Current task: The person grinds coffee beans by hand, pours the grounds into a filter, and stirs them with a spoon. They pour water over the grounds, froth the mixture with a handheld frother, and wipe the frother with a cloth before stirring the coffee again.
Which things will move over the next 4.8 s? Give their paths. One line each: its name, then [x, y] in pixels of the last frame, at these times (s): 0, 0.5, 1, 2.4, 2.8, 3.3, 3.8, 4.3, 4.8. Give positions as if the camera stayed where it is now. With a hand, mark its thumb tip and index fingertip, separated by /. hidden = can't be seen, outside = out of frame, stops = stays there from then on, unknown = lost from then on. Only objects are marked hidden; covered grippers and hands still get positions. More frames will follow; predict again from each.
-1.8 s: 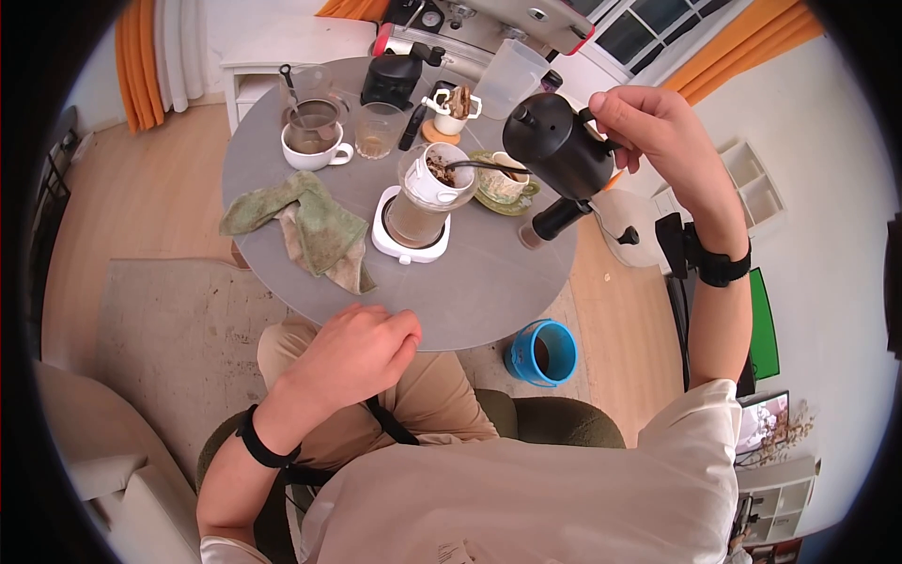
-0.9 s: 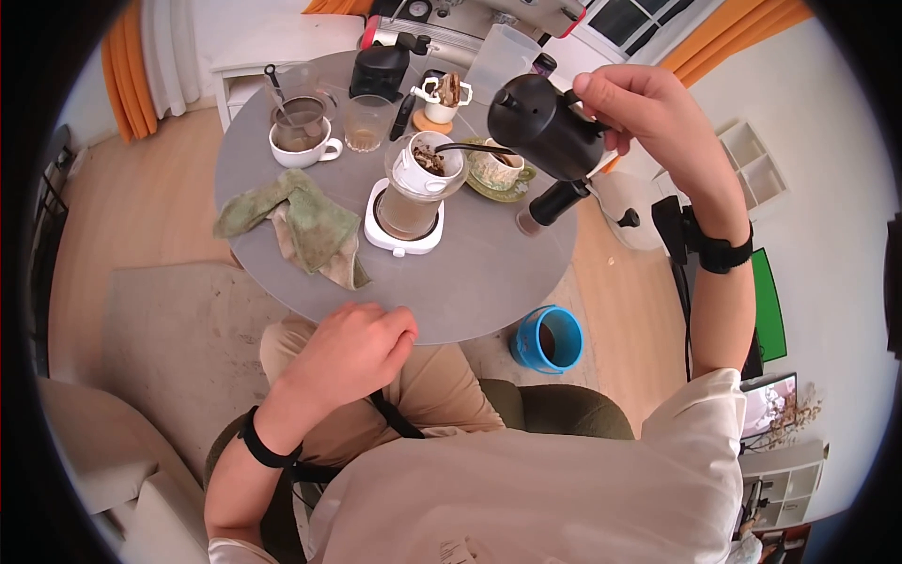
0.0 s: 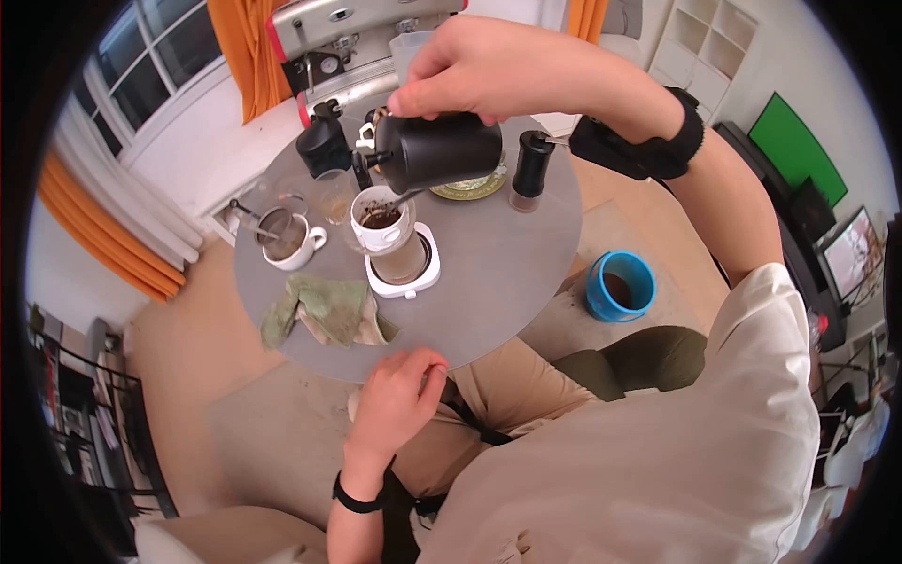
black gooseneck kettle: [437, 149] [446, 145] [480, 169] [507, 236] stops
black handheld milk frother: [359, 169] [359, 169] [359, 169] [359, 169] [363, 168] [359, 139] [429, 98] [457, 175] [535, 112]
left hand: [440, 370]/[438, 368] [422, 358]/[426, 359] [388, 342]/[392, 340] [337, 170]/[325, 163] [360, 151]/[354, 155] [343, 114]/[342, 123] [383, 43]/[386, 55] [383, 154]/[402, 148] [280, 320]/[289, 298]
right hand: [395, 113]/[441, 118] [435, 96]/[468, 111] [525, 125]/[533, 157] [553, 243]/[546, 247] [617, 274]/[607, 271] [601, 264]/[600, 253] [413, 170]/[441, 99] [443, 193]/[448, 141] [541, 124]/[530, 110]

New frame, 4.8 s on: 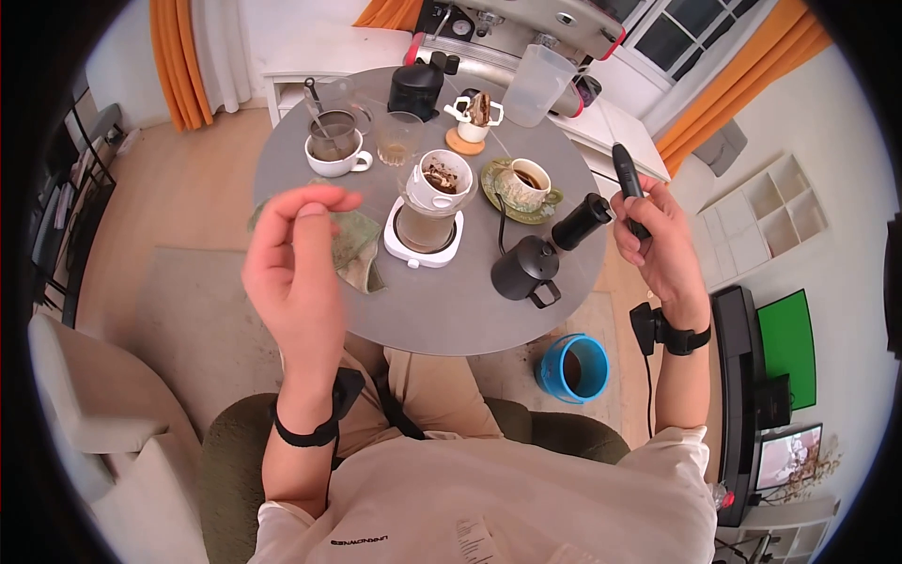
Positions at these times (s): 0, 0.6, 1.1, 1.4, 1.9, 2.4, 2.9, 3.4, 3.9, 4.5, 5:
black handheld milk frother: [629, 186] [651, 146] [667, 119] [669, 110] [567, 72] [569, 70] [564, 69] [549, 76] [520, 87] stops
left hand: [315, 206]/[336, 193] [353, 211]/[372, 203] [357, 204]/[378, 195] [363, 214]/[381, 208] [364, 222]/[382, 217] [361, 223]/[378, 219] [358, 226]/[373, 222] [360, 231]/[375, 228] [353, 234]/[368, 230] [435, 210]/[416, 143] [455, 197]/[430, 145]
right hand: [629, 199]/[624, 182] [666, 156]/[651, 137] [689, 118]/[659, 100] [695, 89]/[658, 75] [560, 62]/[565, 46] [565, 59]/[573, 37] [554, 62]/[562, 38] [545, 60]/[534, 52] [511, 75]/[500, 68] [508, 77]/[498, 73] [505, 81]/[494, 75]

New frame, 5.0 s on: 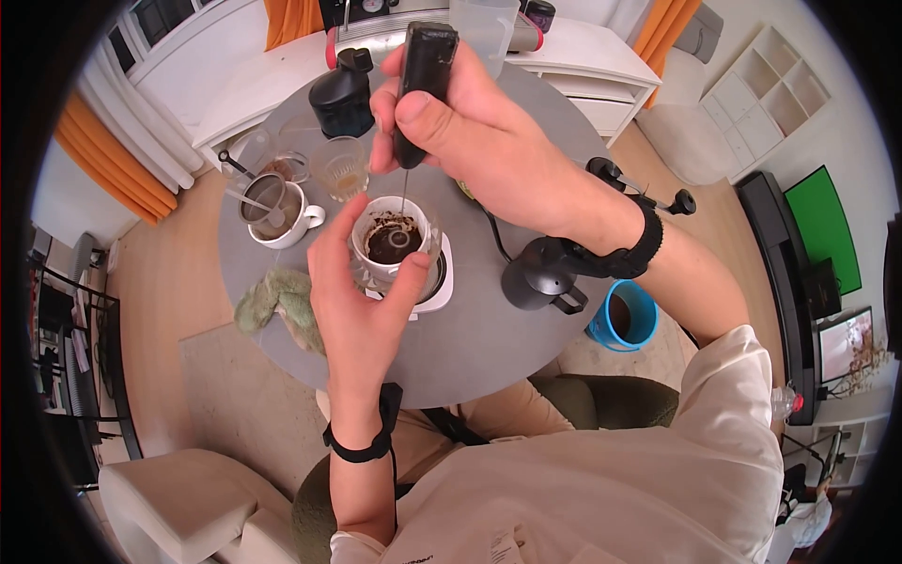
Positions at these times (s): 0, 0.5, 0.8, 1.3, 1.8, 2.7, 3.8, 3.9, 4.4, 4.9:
black handheld milk frother: [421, 96] [408, 106] [407, 107] [395, 113] [413, 81] [411, 108] [404, 112] [404, 112] [398, 114] [396, 115]
right hand: [396, 98]/[387, 83] [379, 107]/[374, 89] [379, 111]/[374, 92] [363, 130]/[362, 98] [377, 137]/[373, 62] [396, 170]/[366, 82] [398, 177]/[362, 89] [398, 178]/[360, 90] [392, 179]/[354, 97] [392, 179]/[355, 101]

